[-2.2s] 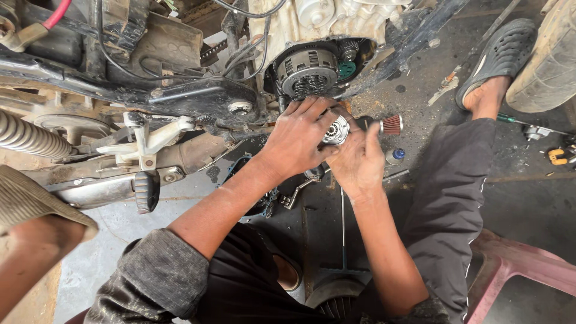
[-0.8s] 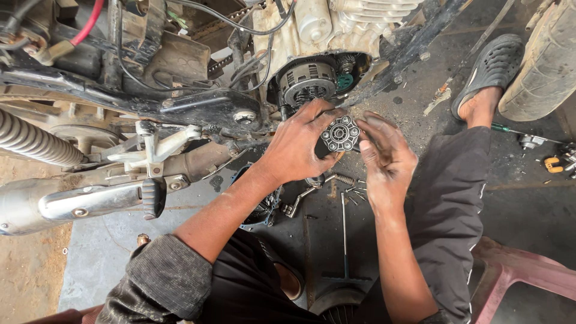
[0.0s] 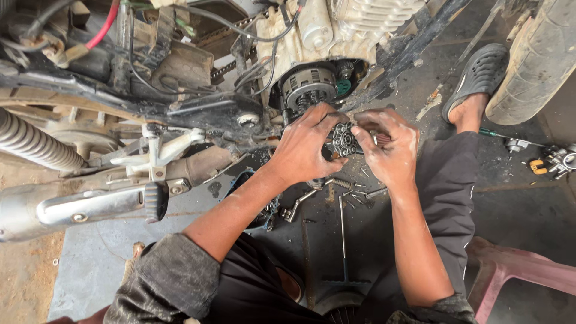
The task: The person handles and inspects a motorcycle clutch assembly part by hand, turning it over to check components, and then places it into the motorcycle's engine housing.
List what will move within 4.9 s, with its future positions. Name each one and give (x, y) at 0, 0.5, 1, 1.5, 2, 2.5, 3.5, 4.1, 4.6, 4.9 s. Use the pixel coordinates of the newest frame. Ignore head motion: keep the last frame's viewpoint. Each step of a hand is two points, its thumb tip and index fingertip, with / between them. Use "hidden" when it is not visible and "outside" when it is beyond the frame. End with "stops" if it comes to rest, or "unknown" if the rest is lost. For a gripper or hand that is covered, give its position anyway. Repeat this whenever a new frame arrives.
round metal clutch lifter plate with bearing: (346, 139) (346, 139) (344, 140) (352, 145) (349, 141) (353, 137) (372, 145) (366, 139) (367, 135) (360, 135)
bunch of dark clutch bolts: hidden hidden hidden hidden (377, 142) (380, 138) (406, 148) (393, 146) (395, 157) (391, 155)
left hand: (342, 161)/(344, 118) (342, 161)/(343, 117) (338, 161)/(341, 118) (345, 168)/(349, 126) (345, 163)/(344, 120) (361, 163)/(356, 110) (368, 171)/(370, 122) (361, 146)/(372, 123) (366, 154)/(375, 119) (361, 150)/(371, 114)
right hand: (355, 128)/(359, 119) (361, 126)/(369, 119) (350, 129)/(359, 120) (366, 130)/(366, 123) (346, 137)/(355, 129) (361, 130)/(361, 124) (390, 129)/(396, 128) (373, 126)/(380, 126) (380, 133)/(385, 134) (373, 132)/(379, 131)

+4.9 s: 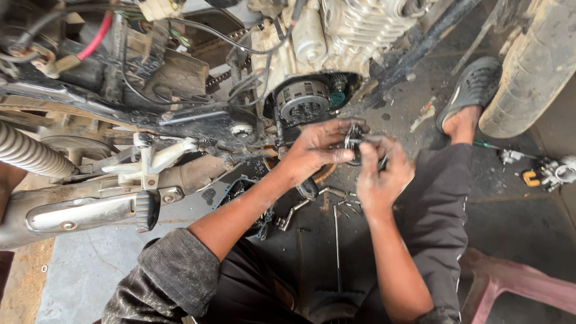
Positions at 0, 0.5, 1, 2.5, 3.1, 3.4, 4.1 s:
round metal clutch lifter plate with bearing: (353, 143) (354, 142) (343, 144) (333, 140) (334, 152) (346, 159) (353, 151)
bunch of dark clutch bolts: (383, 163) (386, 160) (372, 158) hidden hidden (321, 239) (320, 236)
left hand: (353, 159)/(363, 123) (353, 160)/(363, 124) (342, 162)/(351, 126) (340, 160)/(336, 119) (337, 166)/(340, 136) (348, 175)/(353, 146) (356, 168)/(364, 136)
right hand: (365, 141)/(371, 140) (367, 138)/(374, 136) (353, 139)/(361, 142) (353, 139)/(349, 155) (355, 191)/(353, 194) (317, 246)/(326, 242) (321, 238)/(321, 234)

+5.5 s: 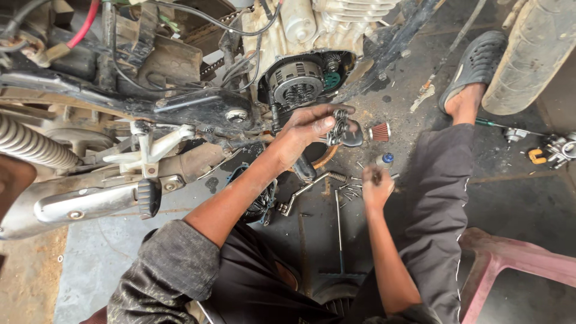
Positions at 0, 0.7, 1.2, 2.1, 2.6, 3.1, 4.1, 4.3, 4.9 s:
left hand: (334, 120)/(352, 112) (338, 136)/(348, 114) (336, 136)/(349, 110) (337, 132)/(346, 114) (339, 139)/(345, 114) (341, 140)/(351, 117) (338, 139)/(345, 112) (336, 139)/(344, 109) (333, 141)/(341, 114)
right hand: (366, 168)/(370, 168) (350, 132)/(355, 125) (352, 132)/(359, 125) (354, 131)/(362, 125) (357, 126)/(362, 123) (354, 128)/(357, 124) (351, 125)/(356, 122) (351, 127)/(356, 122) (342, 125)/(347, 122)

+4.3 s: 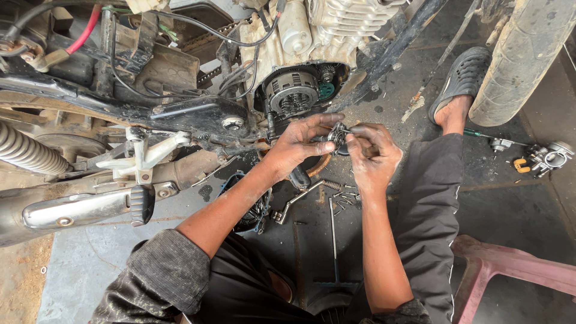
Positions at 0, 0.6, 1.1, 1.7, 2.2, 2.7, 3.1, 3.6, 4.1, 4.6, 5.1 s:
round metal clutch lifter plate with bearing: (337, 135) (331, 137) (341, 140) (353, 141) (340, 135) (332, 134) (331, 133) (332, 133) (333, 135) stops
left hand: (334, 148)/(341, 119) (332, 150)/(339, 123) (343, 143)/(349, 121) (354, 143)/(361, 124) (339, 136)/(347, 121) (333, 134)/(340, 118) (333, 133)/(338, 118) (334, 135)/(338, 118) (337, 141)/(341, 116) (334, 147)/(339, 122) (334, 151)/(339, 118)
right hand: (349, 136)/(354, 132) (340, 134)/(345, 131) (357, 134)/(364, 132) (377, 137)/(384, 135) (370, 144)/(363, 143) (337, 143)/(343, 135) (336, 141)/(340, 135) (334, 141)/(339, 136) (336, 142)/(340, 134) (339, 141)/(342, 133) (344, 143)/(347, 132)

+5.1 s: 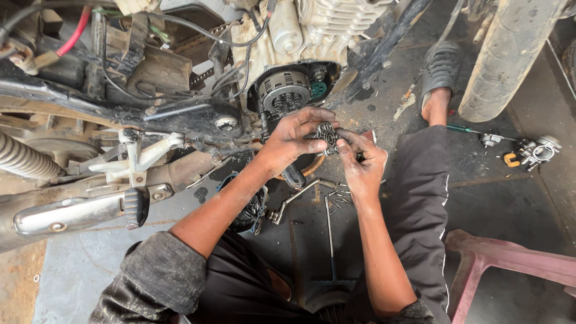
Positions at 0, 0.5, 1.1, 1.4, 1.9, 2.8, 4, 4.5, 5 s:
right hand: (338, 141)/(340, 131) (341, 140)/(336, 136) (350, 134)/(344, 127) (347, 132)/(348, 124) (343, 136)/(351, 125) (338, 128)/(341, 127) (334, 130)/(331, 131) (336, 129)/(334, 127) (335, 127)/(335, 124)

